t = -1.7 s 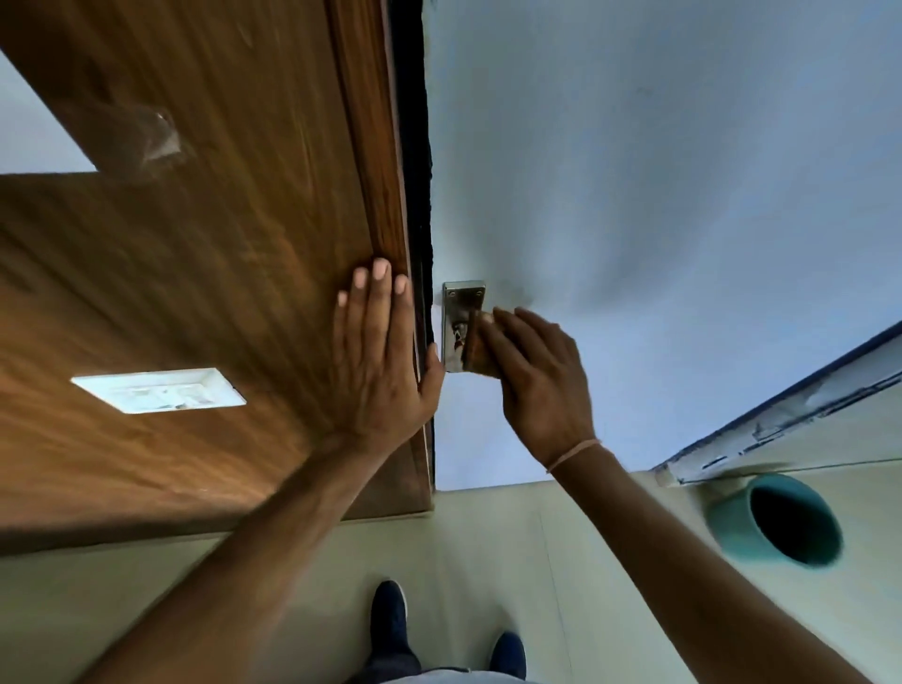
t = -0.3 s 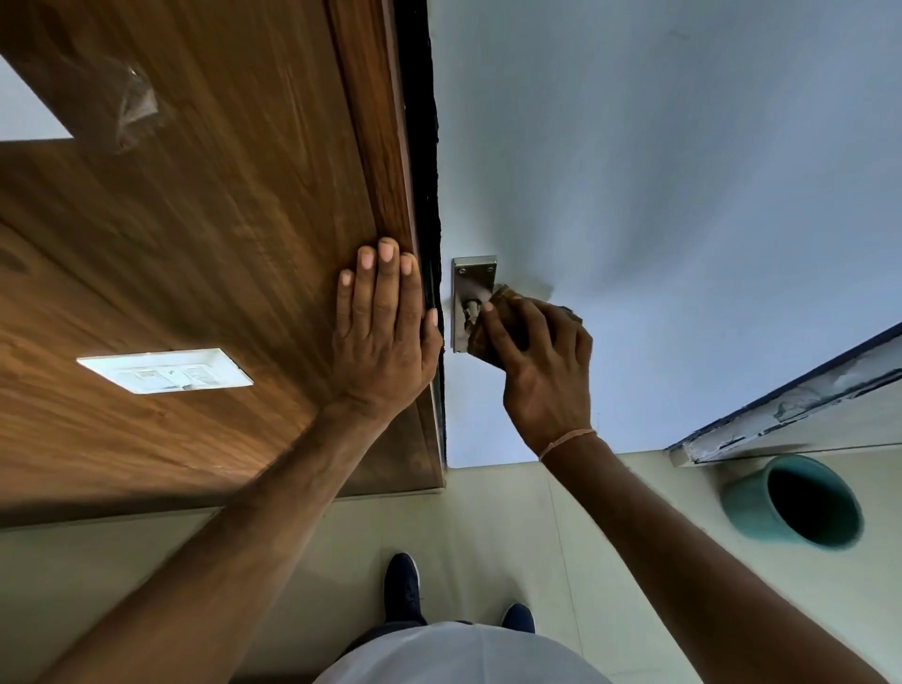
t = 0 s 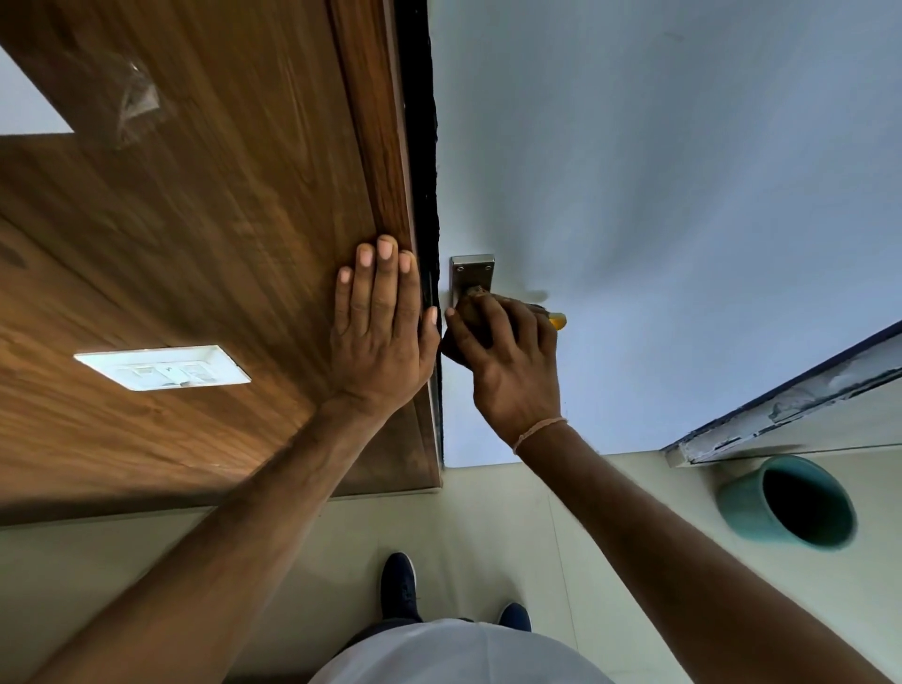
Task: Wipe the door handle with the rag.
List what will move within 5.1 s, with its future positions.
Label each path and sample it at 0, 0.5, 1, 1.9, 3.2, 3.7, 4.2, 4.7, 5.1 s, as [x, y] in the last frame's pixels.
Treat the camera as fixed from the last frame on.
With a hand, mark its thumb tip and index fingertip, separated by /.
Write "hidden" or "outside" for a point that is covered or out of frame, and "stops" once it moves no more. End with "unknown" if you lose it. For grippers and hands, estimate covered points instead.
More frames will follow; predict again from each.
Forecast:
brown folded rag: [482, 323] [479, 321] [522, 321] [527, 321] [545, 353] [491, 345] [476, 349] [516, 357] [501, 320]
left hand: [423, 302]/[387, 251] [420, 303]/[387, 252] [428, 303]/[392, 254] [433, 308]/[393, 256] [429, 310]/[393, 254] [430, 308]/[392, 255] [438, 315]/[394, 256] [435, 322]/[394, 257] [434, 323]/[394, 257]
right hand: [486, 341]/[466, 305] [480, 346]/[459, 310] [495, 342]/[512, 301] [518, 331]/[507, 302] [549, 340]/[564, 309] [508, 337]/[498, 332] [493, 340]/[489, 336] [513, 352]/[532, 343] [512, 338]/[497, 322]

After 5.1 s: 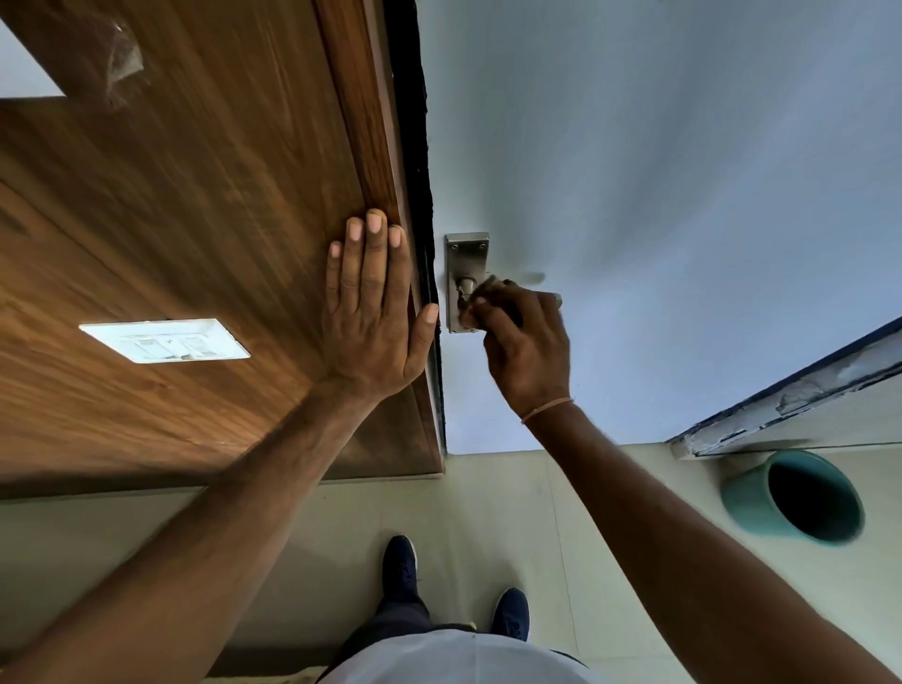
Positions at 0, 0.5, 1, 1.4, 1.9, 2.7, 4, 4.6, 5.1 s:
brown folded rag: [496, 300] [515, 307] [522, 305] [502, 304] [528, 327] [474, 311] [527, 299] [490, 298] [483, 287]
right hand: [507, 318]/[491, 302] [515, 317]/[496, 318] [522, 311]/[508, 320] [506, 309]/[488, 305] [550, 325]/[558, 305] [480, 335]/[490, 286] [533, 313]/[521, 285] [499, 315]/[484, 283] [472, 319]/[443, 307]

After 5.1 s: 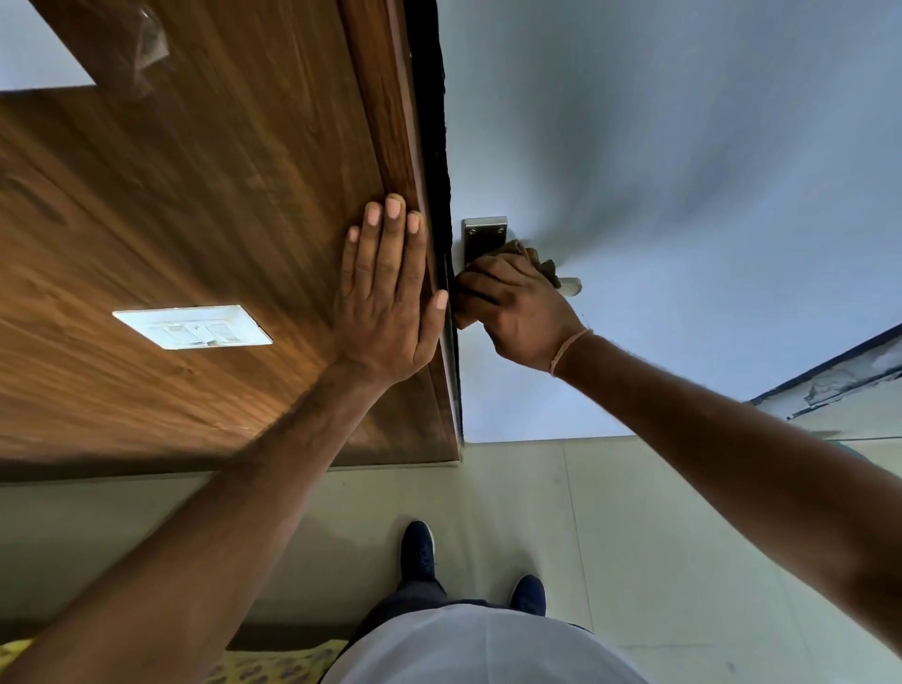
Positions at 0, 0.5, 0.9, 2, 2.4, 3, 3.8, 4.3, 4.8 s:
brown folded rag: [500, 272] [507, 282] [505, 269] [538, 317] [487, 314] [474, 307] [515, 309] [479, 286] [517, 291]
right hand: [489, 304]/[461, 293] [505, 299]/[482, 281] [467, 309]/[465, 312] [547, 301]/[548, 293] [510, 320]/[509, 292] [485, 318]/[476, 286] [538, 318]/[552, 297] [478, 295]/[465, 285] [545, 305]/[517, 296]

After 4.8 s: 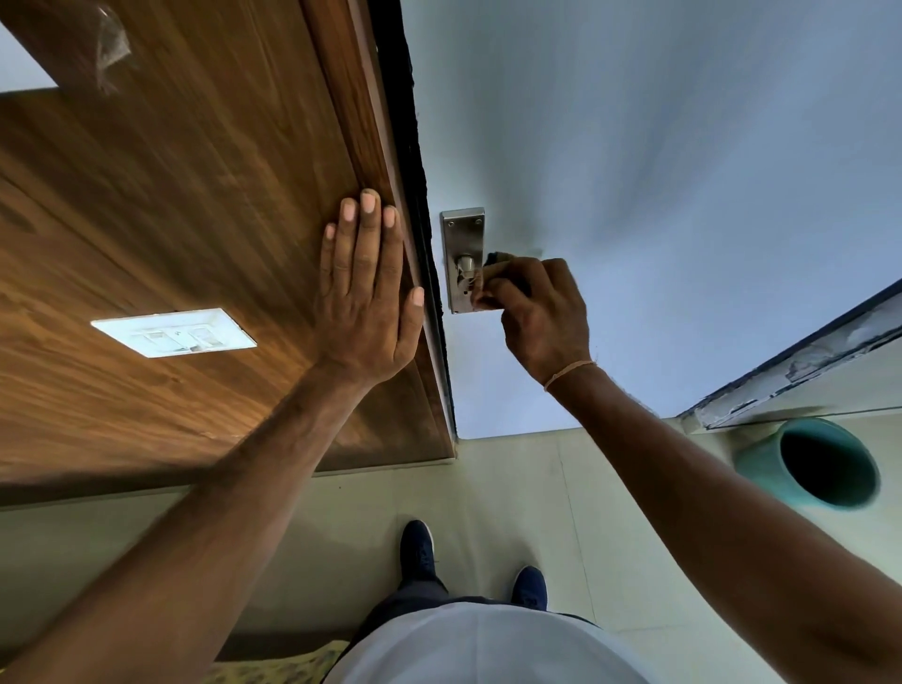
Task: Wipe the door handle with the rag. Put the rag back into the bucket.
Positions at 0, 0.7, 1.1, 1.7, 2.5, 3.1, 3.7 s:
brown folded rag: [498, 281] [534, 300] [565, 310] [752, 396] outside outside [828, 458]
left hand: [411, 280]/[377, 209] [445, 288]/[399, 218] [526, 293]/[534, 287] [705, 389]/[711, 372] outside outside [818, 451]/[815, 435]
right hand: [525, 294]/[498, 285] [537, 301]/[553, 280] [588, 273]/[542, 278] [763, 430]/[773, 403] outside outside [837, 462]/[835, 456]

